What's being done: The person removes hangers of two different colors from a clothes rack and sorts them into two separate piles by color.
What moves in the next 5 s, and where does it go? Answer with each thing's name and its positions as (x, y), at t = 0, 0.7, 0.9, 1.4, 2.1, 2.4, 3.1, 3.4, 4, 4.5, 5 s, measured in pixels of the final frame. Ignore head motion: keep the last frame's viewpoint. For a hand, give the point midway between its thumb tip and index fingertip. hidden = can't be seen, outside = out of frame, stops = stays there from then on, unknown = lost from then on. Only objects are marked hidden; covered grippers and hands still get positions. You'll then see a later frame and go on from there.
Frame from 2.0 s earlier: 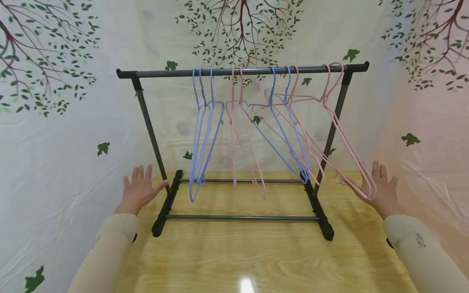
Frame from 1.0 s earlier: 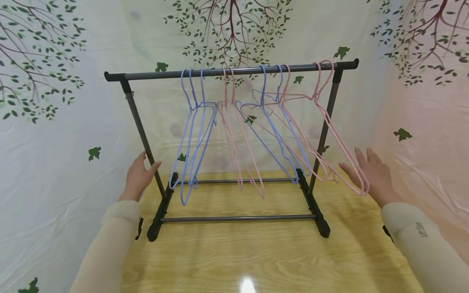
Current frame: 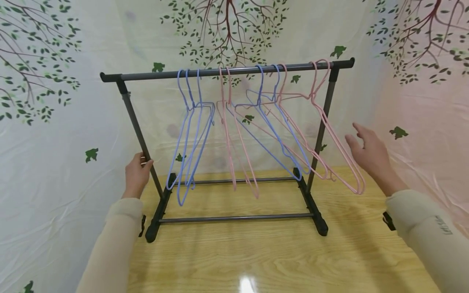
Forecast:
pink wire hanger: (317, 130) (317, 130) (317, 130) (316, 132) (319, 132) (321, 132) (329, 137) (335, 142) (341, 161) (336, 173) (334, 182)
right hand: (352, 128) (345, 124) (341, 127) (336, 135) (340, 136) (344, 135) (352, 143) (361, 150) (372, 177) (369, 195) (368, 208)

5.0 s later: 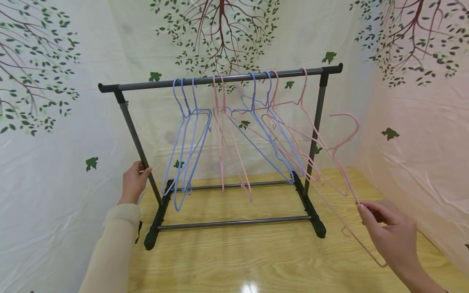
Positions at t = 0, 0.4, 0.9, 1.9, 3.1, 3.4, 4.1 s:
pink wire hanger: (328, 183) (332, 187) (339, 191) (402, 122) (365, 181) (354, 193) (351, 215)
right hand: (360, 207) (360, 215) (371, 217) (435, 184) (393, 200) (377, 207) (383, 211)

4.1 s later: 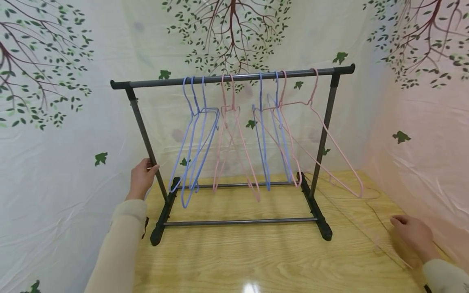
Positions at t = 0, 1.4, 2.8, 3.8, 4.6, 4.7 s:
pink wire hanger: (312, 138) (312, 138) (314, 138) (322, 135) (336, 140) (337, 142)
right hand: (393, 215) (366, 144) (338, 145) (347, 143) (362, 158) (364, 161)

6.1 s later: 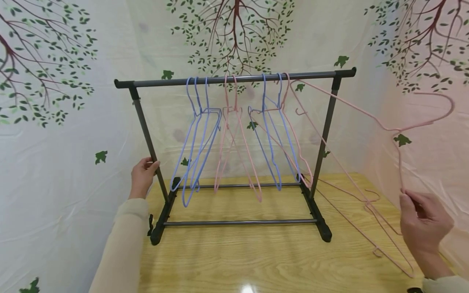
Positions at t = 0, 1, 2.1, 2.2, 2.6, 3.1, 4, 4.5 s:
pink wire hanger: (363, 156) (401, 121) (419, 146) (409, 153) (384, 173) (359, 204) (362, 215) (356, 216)
right hand: (404, 190) (429, 174) (444, 185) (436, 191) (413, 204) (387, 221) (387, 224) unknown

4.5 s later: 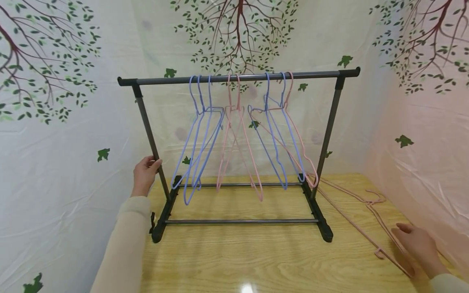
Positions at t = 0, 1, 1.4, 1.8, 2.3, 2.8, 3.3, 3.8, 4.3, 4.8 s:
pink wire hanger: (289, 139) (289, 139) (289, 139) (289, 139) (289, 139) (289, 138) (293, 137) (295, 136) (299, 132) (302, 129)

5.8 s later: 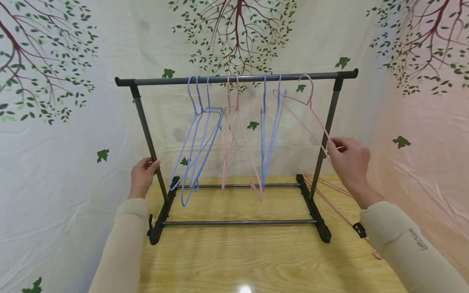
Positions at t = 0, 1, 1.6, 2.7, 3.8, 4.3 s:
pink wire hanger: (311, 130) (326, 151) (333, 165) (381, 151) (406, 153) (365, 192)
right hand: (329, 140) (344, 165) (356, 178) (403, 178) (424, 177) (391, 199)

